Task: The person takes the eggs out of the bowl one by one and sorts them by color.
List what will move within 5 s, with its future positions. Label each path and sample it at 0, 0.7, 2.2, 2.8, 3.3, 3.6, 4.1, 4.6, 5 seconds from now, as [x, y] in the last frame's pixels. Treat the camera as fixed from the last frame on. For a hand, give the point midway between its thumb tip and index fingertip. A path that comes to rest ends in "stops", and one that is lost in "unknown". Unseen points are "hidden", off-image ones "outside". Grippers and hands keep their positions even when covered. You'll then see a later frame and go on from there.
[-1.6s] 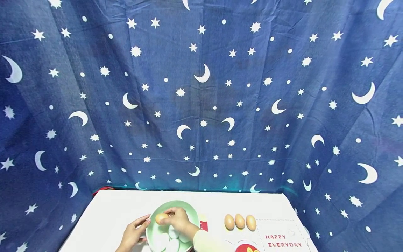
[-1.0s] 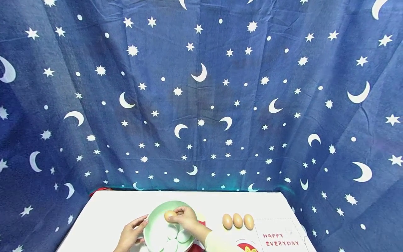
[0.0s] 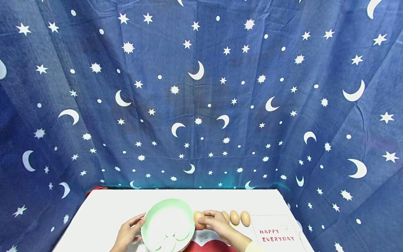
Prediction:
brown egg: [199, 220] [236, 215] [255, 218] stops
right hand: [200, 219] [239, 213] [256, 217] [257, 216] [256, 216] [257, 217] [260, 210] [230, 201] [197, 207]

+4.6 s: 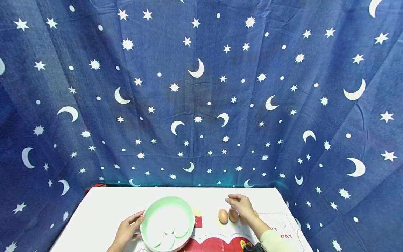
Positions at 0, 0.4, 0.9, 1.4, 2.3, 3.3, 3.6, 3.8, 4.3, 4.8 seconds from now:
white egg: [181, 230] [181, 230] [181, 230] [181, 230] [178, 229] [176, 227] [181, 228] [188, 229] [213, 237] [226, 237]
right hand: [229, 199] [197, 205] [179, 221] [178, 229] [177, 233] [173, 229] [179, 227] [188, 227] [214, 234] [227, 233]

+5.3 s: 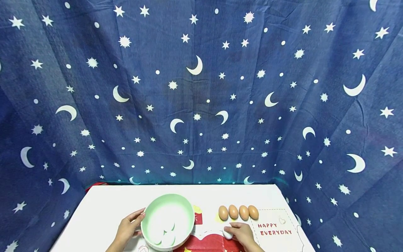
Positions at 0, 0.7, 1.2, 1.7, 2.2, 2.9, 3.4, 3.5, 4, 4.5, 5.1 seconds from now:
white egg: [169, 224] [169, 224] [169, 224] [169, 224] [169, 224] [168, 225] [168, 224] [168, 224] [168, 223] [169, 221] [172, 216]
right hand: [229, 229] [229, 229] [230, 217] [199, 205] [174, 213] [169, 221] [168, 223] [168, 223] [168, 223] [168, 220] [170, 216]

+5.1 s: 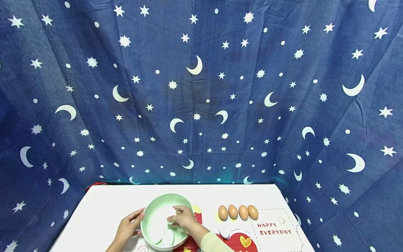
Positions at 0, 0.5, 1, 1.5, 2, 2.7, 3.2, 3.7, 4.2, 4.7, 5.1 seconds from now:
white egg: [172, 216] [177, 218] [185, 223] [200, 223] [218, 224] [237, 227] [236, 229] stops
right hand: [170, 216] [175, 218] [183, 224] [200, 223] [220, 222] [240, 226] stops

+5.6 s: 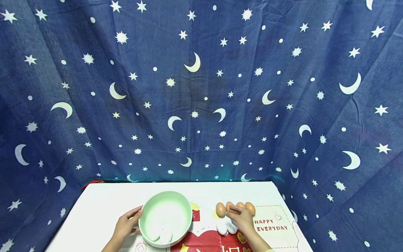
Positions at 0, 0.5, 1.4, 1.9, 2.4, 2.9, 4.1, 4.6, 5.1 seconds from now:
white egg: [166, 236] [166, 236] [166, 236] [165, 234] [165, 233] [166, 227] [175, 222] [179, 221] [192, 224]
right hand: [230, 211] [189, 209] [166, 229] [165, 235] [164, 234] [165, 226] [176, 221] [180, 218] [193, 221]

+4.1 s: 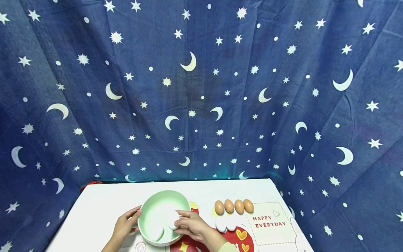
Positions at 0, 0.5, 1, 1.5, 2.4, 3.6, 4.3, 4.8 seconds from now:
white egg: [174, 220] [177, 220] [190, 222] [220, 222] [242, 223] stops
right hand: [175, 220] [179, 216] [192, 219] [222, 219] [244, 221] [243, 222] [245, 220] [243, 207]

